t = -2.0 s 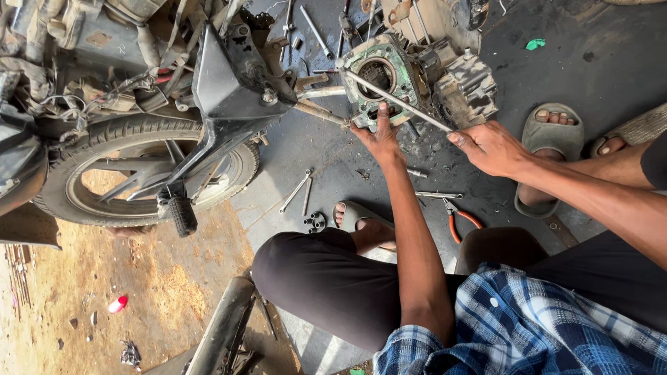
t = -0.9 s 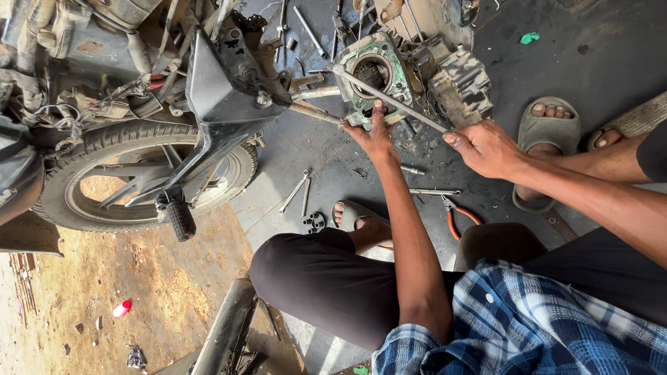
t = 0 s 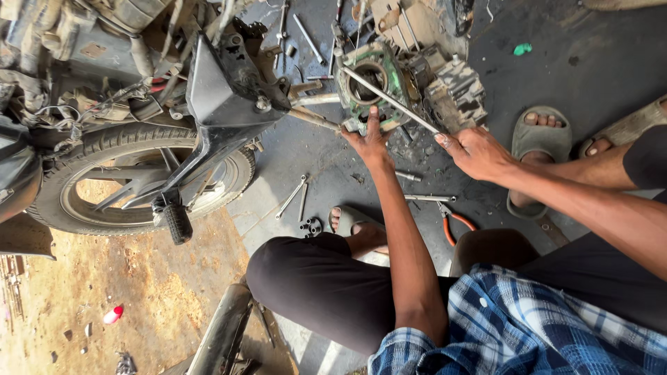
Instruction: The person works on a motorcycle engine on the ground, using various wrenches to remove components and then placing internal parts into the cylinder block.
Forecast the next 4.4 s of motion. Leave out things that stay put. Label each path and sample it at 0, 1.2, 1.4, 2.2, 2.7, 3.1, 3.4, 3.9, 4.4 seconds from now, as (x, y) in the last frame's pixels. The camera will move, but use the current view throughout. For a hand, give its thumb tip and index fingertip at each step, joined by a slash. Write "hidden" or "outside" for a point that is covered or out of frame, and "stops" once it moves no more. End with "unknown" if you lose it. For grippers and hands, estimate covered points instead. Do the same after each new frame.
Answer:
metal T-handle socket wrench: (389, 99) (399, 111) (404, 115) (404, 112) (405, 111) (405, 112) (401, 114) (406, 108) (408, 104)
engine cylinder block with green gasket: (371, 85) (382, 88) (389, 87) (381, 81) (379, 80) stops
left hand: (375, 113)/(340, 122) (385, 108)/(346, 111) (388, 113)/(353, 112) (378, 105)/(343, 119) (374, 106)/(342, 124) (375, 105)/(344, 120) (378, 102)/(345, 122) stops
right hand: (438, 136)/(465, 160) (450, 144)/(468, 163) (456, 146)/(470, 159) (460, 148)/(478, 164) (458, 143)/(462, 150) (459, 142)/(466, 151) (459, 138)/(469, 149) (463, 136)/(474, 146) (463, 132)/(469, 139)

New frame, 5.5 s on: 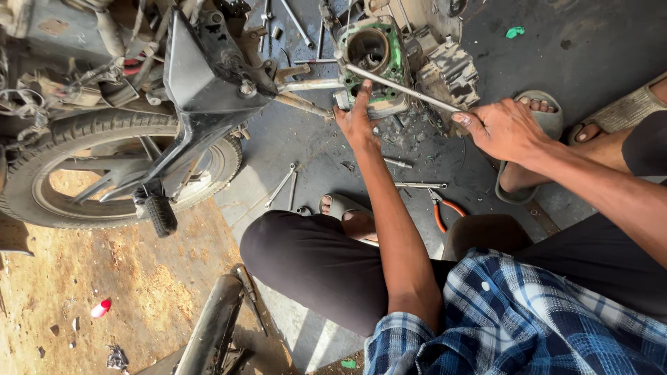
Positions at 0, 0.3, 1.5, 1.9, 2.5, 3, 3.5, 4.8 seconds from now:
metal T-handle socket wrench: (401, 89) (400, 90) (394, 92) (396, 91) (397, 78) (352, 27) (326, 40) (330, 61)
engine cylinder block with green gasket: (373, 61) (371, 59) (370, 60) (372, 60) (371, 60) (370, 62) (378, 64) (381, 75)
left hand: (367, 84)/(335, 104) (366, 84)/(336, 103) (364, 85)/(334, 105) (367, 84)/(337, 100) (368, 81)/(335, 104) (366, 79)/(333, 100) (369, 83)/(338, 94) (375, 85)/(344, 92)
right hand: (458, 118)/(473, 131) (456, 121)/(471, 134) (451, 123)/(459, 134) (454, 123)/(462, 132) (450, 118)/(466, 138) (367, 61)/(375, 62) (344, 47)/(349, 44) (358, 64)/(357, 55)

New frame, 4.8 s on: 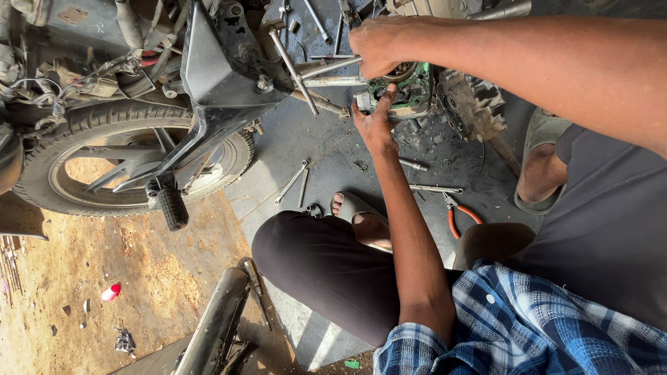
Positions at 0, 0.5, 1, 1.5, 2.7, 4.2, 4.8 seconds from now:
right hand: (375, 66)/(375, 57) (374, 65)/(372, 59) (373, 65)/(370, 50) (370, 70)/(361, 52) (377, 69)/(372, 59) (384, 76)/(365, 59) (382, 74)/(372, 59)

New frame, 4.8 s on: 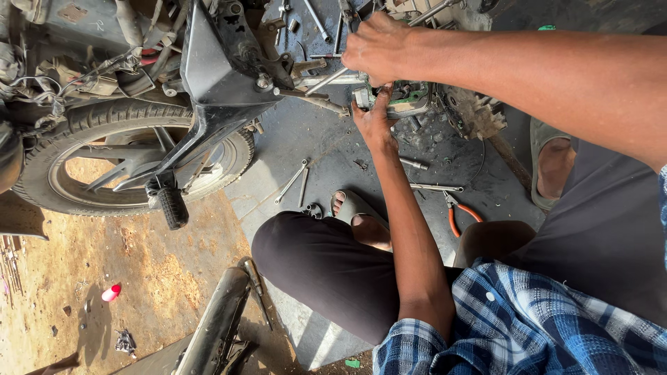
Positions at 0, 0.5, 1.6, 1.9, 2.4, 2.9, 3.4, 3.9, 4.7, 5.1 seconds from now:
metal T-handle socket wrench: (344, 71) (337, 25) (365, 60) (362, 51) (358, 49) stops
engine cylinder block with green gasket: (396, 83) (398, 67) (392, 78) (388, 72) (384, 71) stops
left hand: (391, 85)/(362, 84) (392, 86)/(362, 86) (386, 88)/(361, 91) (375, 90)/(351, 100) (356, 77)/(354, 66) (364, 79)/(357, 70) stops
right hand: (383, 71)/(373, 56) (366, 65)/(365, 32) (397, 90)/(360, 60) (394, 70)/(359, 46) (384, 76)/(356, 45) (386, 73)/(361, 51) stops

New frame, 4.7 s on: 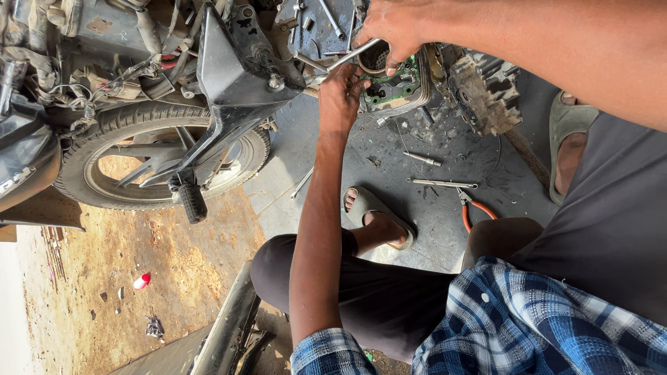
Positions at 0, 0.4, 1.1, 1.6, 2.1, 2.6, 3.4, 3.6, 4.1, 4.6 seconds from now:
left hand: (368, 84)/(357, 73) (367, 82)/(360, 71) (369, 82)/(362, 78) (377, 141)/(395, 118) (365, 105)/(371, 93) (362, 105)/(372, 99) (391, 96)/(399, 84) (390, 93)/(395, 86) (390, 95)/(398, 91) (392, 90)/(396, 85)
right hand: (392, 75)/(367, 51) (392, 74)/(366, 50) (394, 75)/(367, 51) (394, 75)/(363, 46) (389, 72)/(363, 46) (389, 74)/(356, 45) (392, 59)/(363, 51) stops

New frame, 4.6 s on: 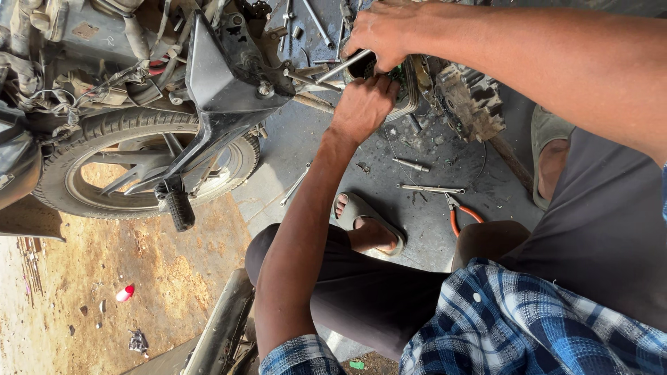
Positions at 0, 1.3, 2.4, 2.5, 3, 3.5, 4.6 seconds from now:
left hand: (383, 95)/(387, 90) (393, 103)/(398, 89) (407, 101)/(397, 87) (407, 95)/(395, 84) (405, 102)/(396, 89) (393, 97)/(395, 92) (404, 97)/(399, 85)
right hand: (381, 67)/(358, 60) (381, 75)/(347, 55) (386, 83)/(349, 54) (387, 81)/(349, 54) (385, 84)/(349, 53) (387, 76)/(358, 55) (384, 81)/(347, 53)

